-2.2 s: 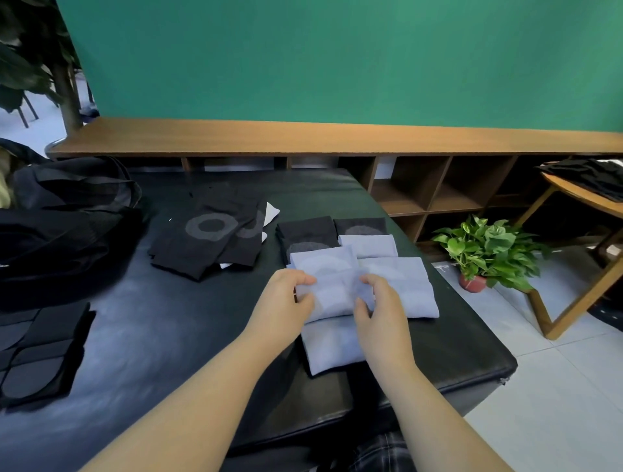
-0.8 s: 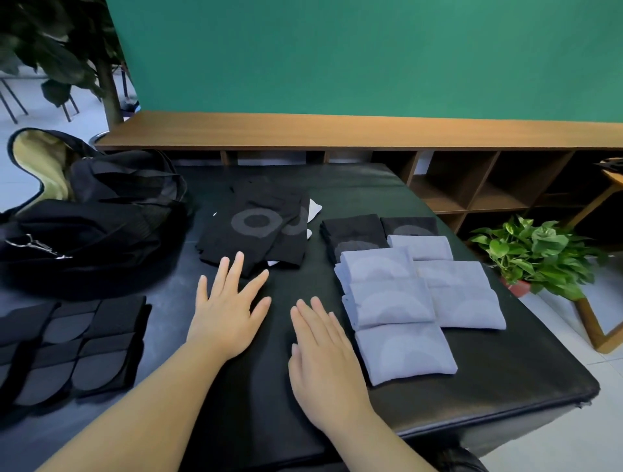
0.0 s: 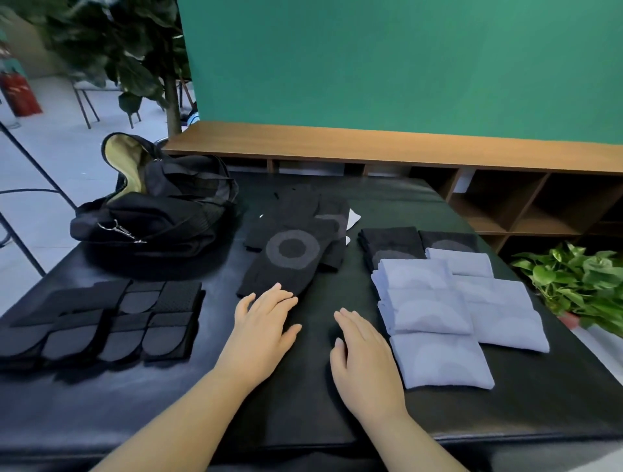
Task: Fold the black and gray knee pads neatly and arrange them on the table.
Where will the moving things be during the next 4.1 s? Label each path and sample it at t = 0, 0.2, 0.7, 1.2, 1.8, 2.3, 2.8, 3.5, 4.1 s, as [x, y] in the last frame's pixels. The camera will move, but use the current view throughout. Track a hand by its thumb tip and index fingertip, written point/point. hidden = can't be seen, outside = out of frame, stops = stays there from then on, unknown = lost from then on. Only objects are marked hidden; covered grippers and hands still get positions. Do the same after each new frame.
black knee pad with gray ring: [290, 251] [291, 279] [290, 316] [292, 336] [299, 335] [290, 338] [286, 343] [286, 345] [289, 328]
left hand: [299, 319]/[298, 291] [300, 358]/[306, 331] [277, 359]/[285, 366] [287, 341]/[298, 318] [299, 314]/[299, 284] [286, 379]/[287, 319] [278, 420]/[283, 356] [269, 421]/[275, 369] [268, 351]/[248, 319]
right hand: [338, 338]/[333, 310] [329, 342]/[320, 302] [335, 370]/[307, 364] [316, 379]/[318, 324] [316, 377]/[321, 323] [316, 377]/[320, 323] [317, 414]/[298, 376] [327, 387]/[314, 374] [332, 348]/[327, 353]

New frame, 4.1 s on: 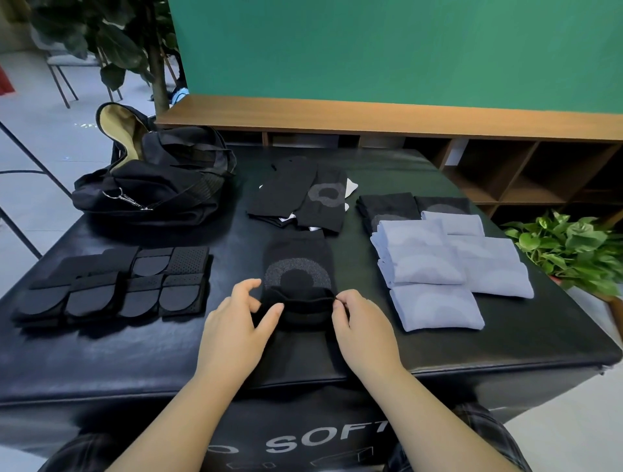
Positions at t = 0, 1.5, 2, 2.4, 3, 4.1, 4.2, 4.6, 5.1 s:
black knee pad with gray ring: [299, 278] [298, 279] [307, 282] [308, 278] [310, 276] [305, 295] stops
left hand: [279, 302]/[258, 276] [269, 317]/[288, 308] [281, 313]/[279, 307] [293, 322]/[284, 299] [281, 318]/[275, 301] [285, 318]/[264, 278] [286, 319]/[269, 277] [313, 365]/[308, 325] [302, 350]/[298, 340]
right hand: [338, 299]/[333, 304] [330, 302]/[329, 288] [324, 313]/[314, 310] [317, 319]/[300, 307] [327, 308]/[323, 298] [325, 316]/[309, 309] [332, 313]/[315, 304] [356, 337]/[325, 320] [342, 338]/[328, 322]

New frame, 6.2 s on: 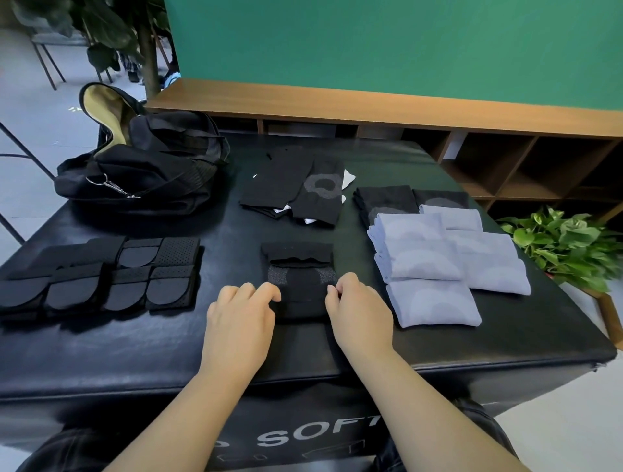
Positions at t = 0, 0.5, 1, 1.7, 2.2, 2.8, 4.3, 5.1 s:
black knee pad with gray ring: [299, 282] [299, 281] [302, 296] [302, 292] [298, 284] [298, 286] [339, 306] [404, 315]
folded gray knee pad: [433, 303] [433, 303] [433, 303] [433, 303] [433, 303] [433, 303] [446, 306] [513, 313]
left hand: [260, 311]/[272, 302] [266, 314]/[279, 287] [268, 319]/[276, 317] [281, 288]/[262, 259] [267, 268]/[250, 251] [261, 279]/[247, 254] [336, 322]/[332, 299] [398, 328]/[399, 297]
right hand: [334, 280]/[345, 292] [329, 314]/[322, 283] [335, 303]/[330, 300] [335, 275]/[332, 275] [331, 259]/[336, 270] [331, 265]/[339, 261] [366, 323]/[373, 310] [445, 314]/[443, 302]

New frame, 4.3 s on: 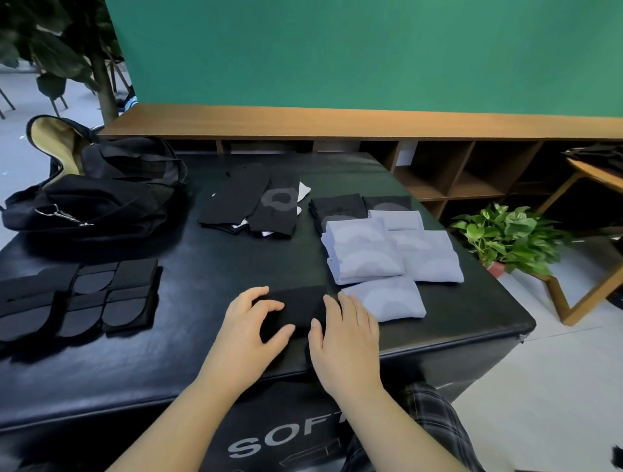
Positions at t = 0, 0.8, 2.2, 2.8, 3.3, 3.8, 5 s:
black knee pad with gray ring: [297, 310] [359, 312] [376, 299] stops
black knee pad: [235, 197] [235, 197] [235, 197] [235, 197] [235, 196] [234, 212] [236, 294]
folded gray knee pad: [386, 299] [445, 298] stops
left hand: [289, 324]/[285, 303] [345, 323]/[346, 295] [267, 283]/[270, 273] [257, 251]/[246, 222] [252, 234]/[241, 215] [250, 261]/[245, 241] [250, 333]/[264, 294]
right hand: [317, 322]/[326, 310] [388, 307]/[388, 296] [324, 297]/[312, 281] [282, 268]/[284, 250] [279, 267]/[282, 244] [278, 267]/[281, 249] [291, 344]/[263, 332]

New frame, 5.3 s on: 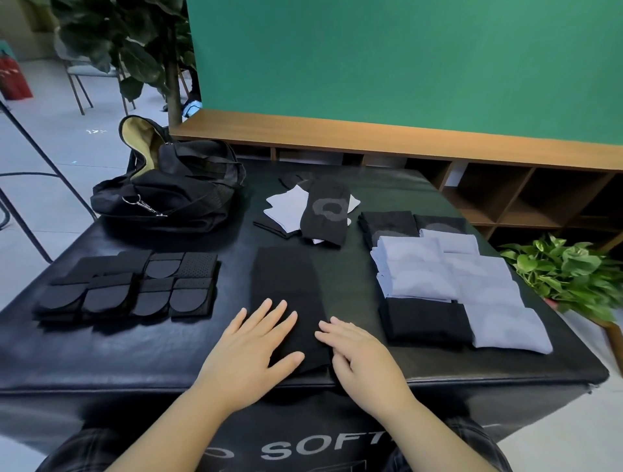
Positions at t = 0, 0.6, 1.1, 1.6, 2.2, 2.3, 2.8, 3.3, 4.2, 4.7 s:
black knee pad: [290, 301] [286, 298] [286, 292] [287, 291] [299, 287] [300, 287] [300, 284] [305, 290] [297, 301] [298, 300]
left hand: [296, 355]/[296, 300] [276, 349]/[274, 307] [262, 312]/[250, 294] [253, 333]/[269, 316] [295, 331]/[268, 302] [294, 322]/[264, 287] [266, 320]/[269, 303] [277, 306]/[269, 281] [295, 341]/[296, 310] [301, 348]/[288, 291]
right hand: [337, 347]/[313, 331] [322, 336]/[317, 334] [320, 303]/[326, 317] [322, 309]/[311, 293] [310, 319]/[300, 311] [306, 323]/[291, 314] [320, 305]/[318, 285] [330, 320]/[311, 320] [341, 330]/[310, 318] [322, 320]/[315, 316]

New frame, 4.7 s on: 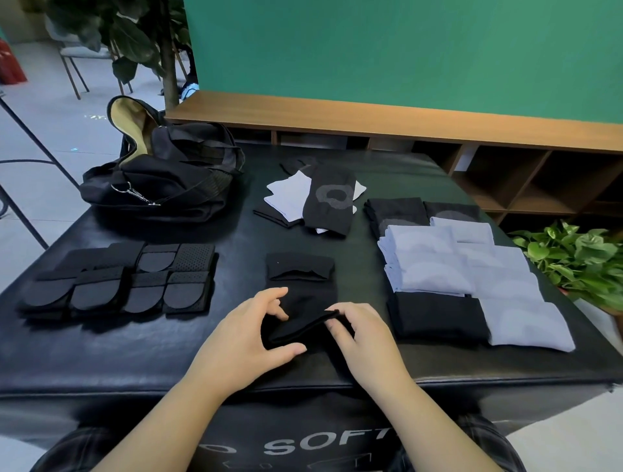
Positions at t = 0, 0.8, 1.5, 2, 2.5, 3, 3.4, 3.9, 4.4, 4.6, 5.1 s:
black knee pad: [301, 297] [300, 293] [306, 296] [300, 299] [302, 296] [305, 297] [302, 298] [331, 294] [406, 302] [424, 302] [436, 309]
left hand: [304, 348]/[290, 286] [280, 316]/[282, 302] [282, 317]/[278, 317] [280, 302]/[268, 279] [275, 271]/[257, 265] [274, 277]/[261, 261] [277, 298]/[269, 262] [318, 280]/[319, 253] [394, 300]/[396, 267] [398, 300]/[408, 285] [418, 304]/[419, 281]
right hand: [326, 317]/[319, 312] [333, 305]/[334, 302] [328, 323]/[325, 316] [325, 300]/[324, 293] [331, 280]/[340, 286] [338, 284]/[346, 274] [327, 301]/[341, 276] [355, 290]/[367, 264] [430, 290]/[434, 272] [451, 292]/[454, 285] [461, 299]/[468, 288]

